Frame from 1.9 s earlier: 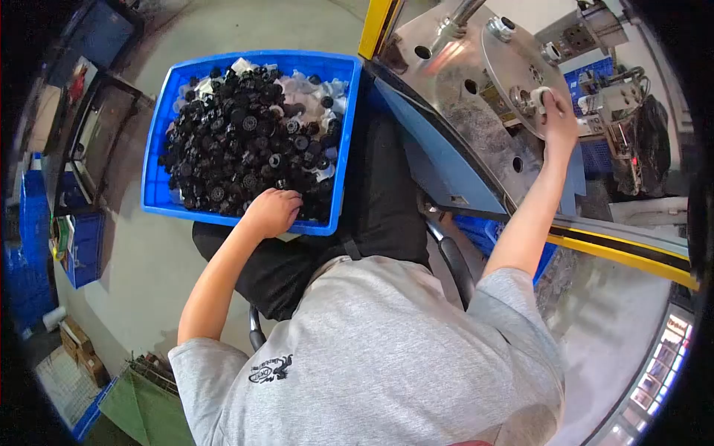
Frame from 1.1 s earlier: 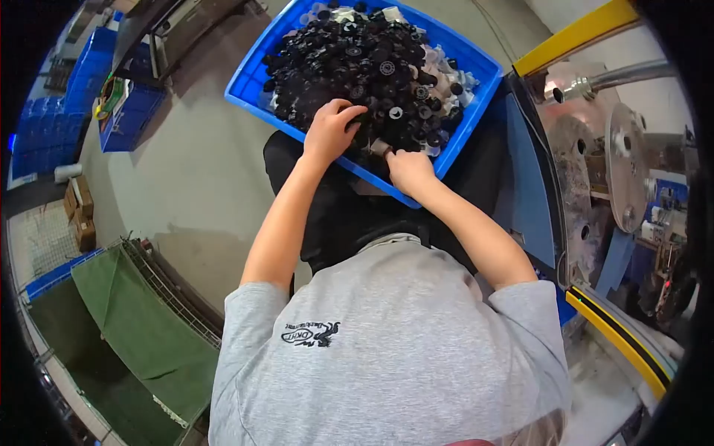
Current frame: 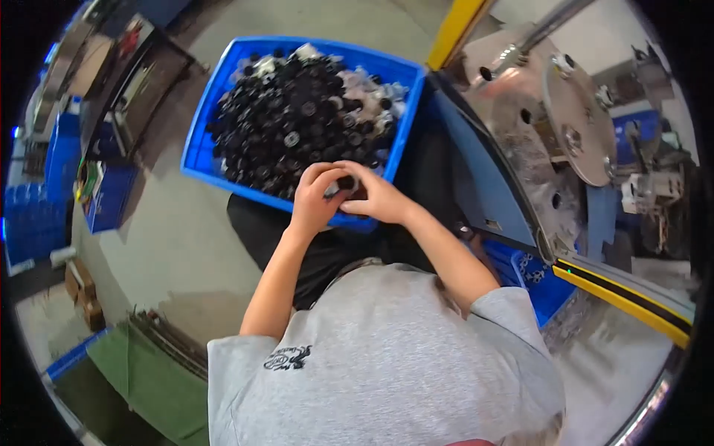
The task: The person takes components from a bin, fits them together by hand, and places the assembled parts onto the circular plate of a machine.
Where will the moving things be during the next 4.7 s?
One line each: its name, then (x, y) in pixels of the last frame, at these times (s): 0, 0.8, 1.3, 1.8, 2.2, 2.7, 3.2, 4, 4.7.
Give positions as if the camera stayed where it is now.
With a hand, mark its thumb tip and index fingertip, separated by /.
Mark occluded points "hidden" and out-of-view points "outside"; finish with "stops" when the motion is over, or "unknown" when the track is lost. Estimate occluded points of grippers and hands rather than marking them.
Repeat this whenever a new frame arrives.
white plastic housing: (336, 187) (578, 139) (563, 64) stops
black round insert: (346, 183) (585, 137) (568, 60) stops
white plastic housing: hidden (341, 182) (386, 164) (371, 171) (360, 168) (350, 170) (587, 146) (563, 64) (563, 64)
black round insert: hidden hidden hidden hidden (305, 159) (341, 179) (593, 154) (569, 61) (569, 61)
left hand: (348, 193)/(349, 172) (338, 190)/(335, 176) (348, 180)/(345, 169) (308, 154)/(305, 142) (302, 161)/(305, 152) (342, 183)/(341, 173) (305, 202)/(306, 188) (317, 199)/(310, 191) (296, 169)/(300, 159)
right hand: (345, 203)/(336, 173) (584, 133)/(588, 126) (397, 158)/(388, 151) (381, 172)/(376, 156) (361, 179)/(363, 157) (348, 178)/(350, 162) (602, 158)/(599, 147) (503, 98)/(506, 82) (357, 167)/(359, 150)

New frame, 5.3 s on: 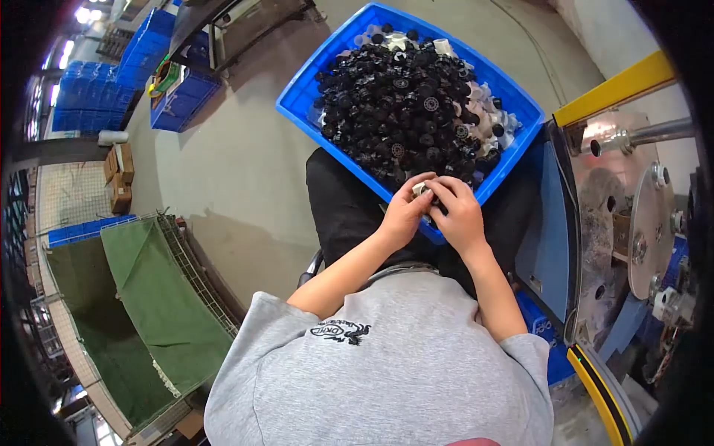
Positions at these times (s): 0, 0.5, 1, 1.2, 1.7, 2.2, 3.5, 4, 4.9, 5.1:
white plastic housing: (421, 191) (451, 192) (639, 251) (647, 232) (662, 178) stops
black round insert: (427, 192) (447, 202) (643, 254) (652, 234) (668, 177) stops
white plastic housing: hidden hidden hidden hidden hidden hidden (410, 166) (409, 157) (442, 206) (483, 202)
black round insert: hidden hidden hidden hidden hidden (463, 206) (410, 167) (424, 181) (449, 210) (493, 211)
left hand: (424, 191)/(428, 174) (444, 206)/(457, 183) (321, 116)/(311, 124) (322, 120)/(318, 125) (327, 112)/(323, 118) (328, 116)/(324, 118) (401, 143)/(414, 149) (418, 151)/(427, 158) (418, 139)/(423, 125) (416, 146)/(423, 122)
right hand: (428, 206)/(431, 178) (450, 205)/(455, 182) (649, 253)/(652, 250) (655, 255)/(661, 254) (433, 221)/(427, 197) (461, 215)/(460, 196) (424, 170)/(425, 157) (414, 185)/(406, 167) (446, 201)/(442, 191) (476, 211)/(482, 198)

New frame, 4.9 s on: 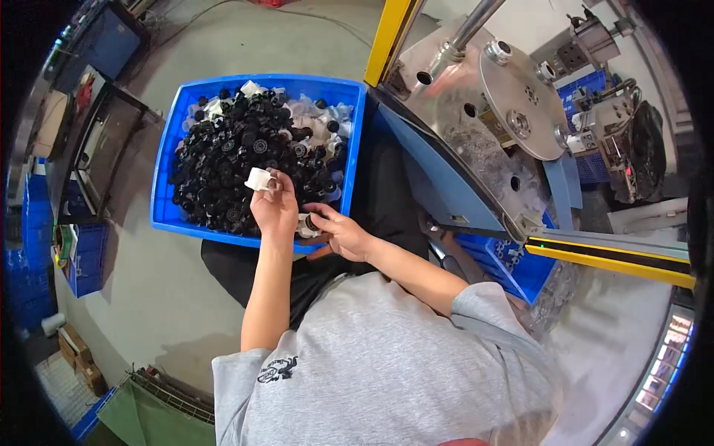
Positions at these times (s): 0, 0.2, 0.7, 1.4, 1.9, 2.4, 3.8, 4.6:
white plastic housing: (306, 225) (335, 198) (521, 123) (487, 52) (487, 52) (487, 52) (487, 52) hidden
black round insert: (312, 224) (347, 199) (529, 121) (493, 47) (493, 47) (493, 47) (493, 47) hidden
white plastic housing: (261, 180) (260, 191) (254, 213) (270, 210) (294, 214) (326, 207) (492, 55) (492, 55)
black round insert: hidden hidden hidden (307, 167) (296, 217) (326, 217) (497, 49) (497, 49)
white plastic housing: hidden hidden hidden hidden hidden hidden (262, 122) (259, 208)
black round insert: hidden hidden hidden hidden hidden hidden (233, 216) (186, 314)
left hand: (263, 183)/(260, 169) (259, 192)/(253, 169) (243, 216)/(245, 197) (259, 207)/(264, 197) (300, 219)/(298, 198) (319, 229)/(312, 198) (253, 202)/(245, 192) (263, 208)/(253, 197)
right hand: (310, 218)/(304, 212) (340, 209)/(339, 194) (529, 116)/(527, 114) (309, 180)/(302, 165) (295, 222)/(286, 201) (332, 221)/(323, 197) (283, 131)/(279, 121) (310, 133)/(305, 119)

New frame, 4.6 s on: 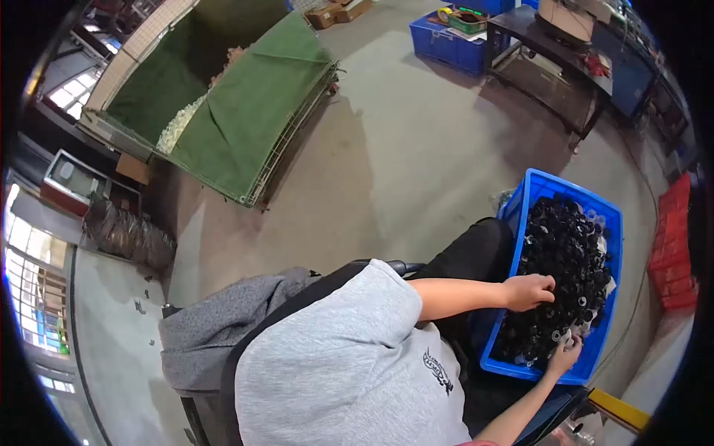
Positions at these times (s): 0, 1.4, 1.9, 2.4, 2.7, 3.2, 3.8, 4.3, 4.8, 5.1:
white plastic housing: (568, 339) outside outside hidden hidden hidden hidden hidden hidden hidden
black round insert: (550, 289) outside outside hidden hidden hidden hidden hidden hidden hidden
white plastic housing: hidden hidden hidden hidden hidden hidden hidden hidden (541, 325) (543, 340)
black round insert: hidden hidden hidden hidden hidden hidden (555, 332) (533, 357) (547, 347) (544, 344)
left hand: (535, 305)/(547, 300) (535, 306)/(550, 301) (541, 309)/(555, 310) (534, 445)/(584, 437) (527, 445)/(579, 439) outside outside (566, 376)/(593, 379) (548, 327)/(549, 323) (539, 341)/(545, 340)
right hand: (567, 340)/(577, 335) outside outside (552, 355)/(565, 349) (543, 333)/(562, 326) (544, 331)/(565, 324) (548, 332)/(564, 329) (560, 344)/(567, 342) (535, 345)/(544, 342) (530, 349)/(546, 345)

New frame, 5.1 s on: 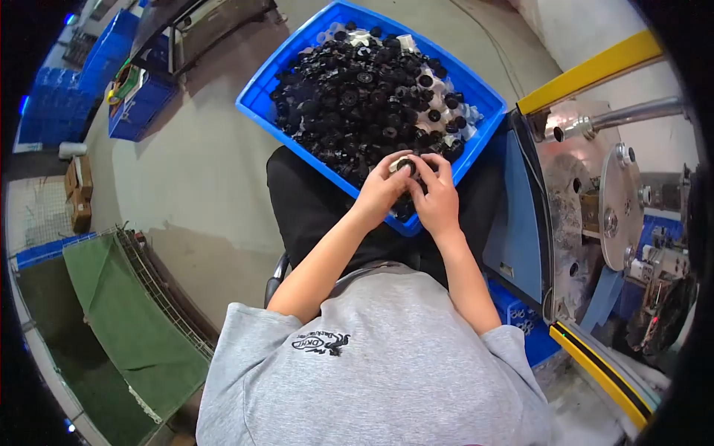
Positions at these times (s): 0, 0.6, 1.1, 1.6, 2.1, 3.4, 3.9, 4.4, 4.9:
white plastic housing: (402, 166) (425, 170) (616, 229) (633, 159) stops
black round insert: (407, 167) (432, 175) (615, 236) (639, 158) stops
white plastic housing: hidden hidden hidden (418, 130) (398, 146) (607, 222) (615, 225) (611, 223) (627, 155)
left hand: (404, 169)/(409, 157) (434, 177)/(434, 137) (434, 142)/(434, 134) (416, 152)/(424, 139) (388, 170)/(403, 162) (440, 161)/(437, 151) (433, 160)/(433, 148) (432, 156)/(427, 152) (439, 145)/(436, 131)
right hand: (409, 182)/(416, 159) (429, 171)/(433, 150) (615, 232)/(622, 227) (627, 228)/(628, 228) (400, 154)/(403, 135) (617, 228)/(614, 224) (626, 222)/(626, 220) (625, 223)/(623, 221) (493, 176)/(500, 159)

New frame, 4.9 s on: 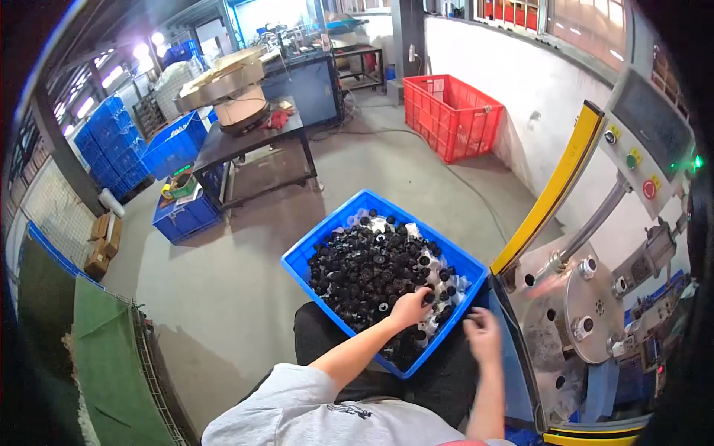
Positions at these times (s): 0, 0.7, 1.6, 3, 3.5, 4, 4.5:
white plastic housing: hidden (422, 307) (522, 315) (576, 272) stops
black round insert: (428, 297) (410, 306) (521, 322) (579, 268) stops
white plastic housing: hidden hidden hidden (429, 323) (410, 321) (430, 330) (584, 322)
black round insert: hidden hidden (385, 323) (376, 322) (394, 319) (420, 331) (589, 320)
left hand: (430, 309)/(428, 299) (414, 316)/(416, 299) (383, 317)/(388, 312) (381, 328)/(380, 315) (399, 327)/(399, 315) (420, 339)/(425, 323) (424, 343)/(429, 336)
right hand: (468, 325)/(474, 312) (420, 310)/(415, 304) (525, 319)/(533, 311) (429, 323)/(431, 318) (402, 329)/(409, 319) (421, 331)/(426, 325) (603, 314)/(605, 312)

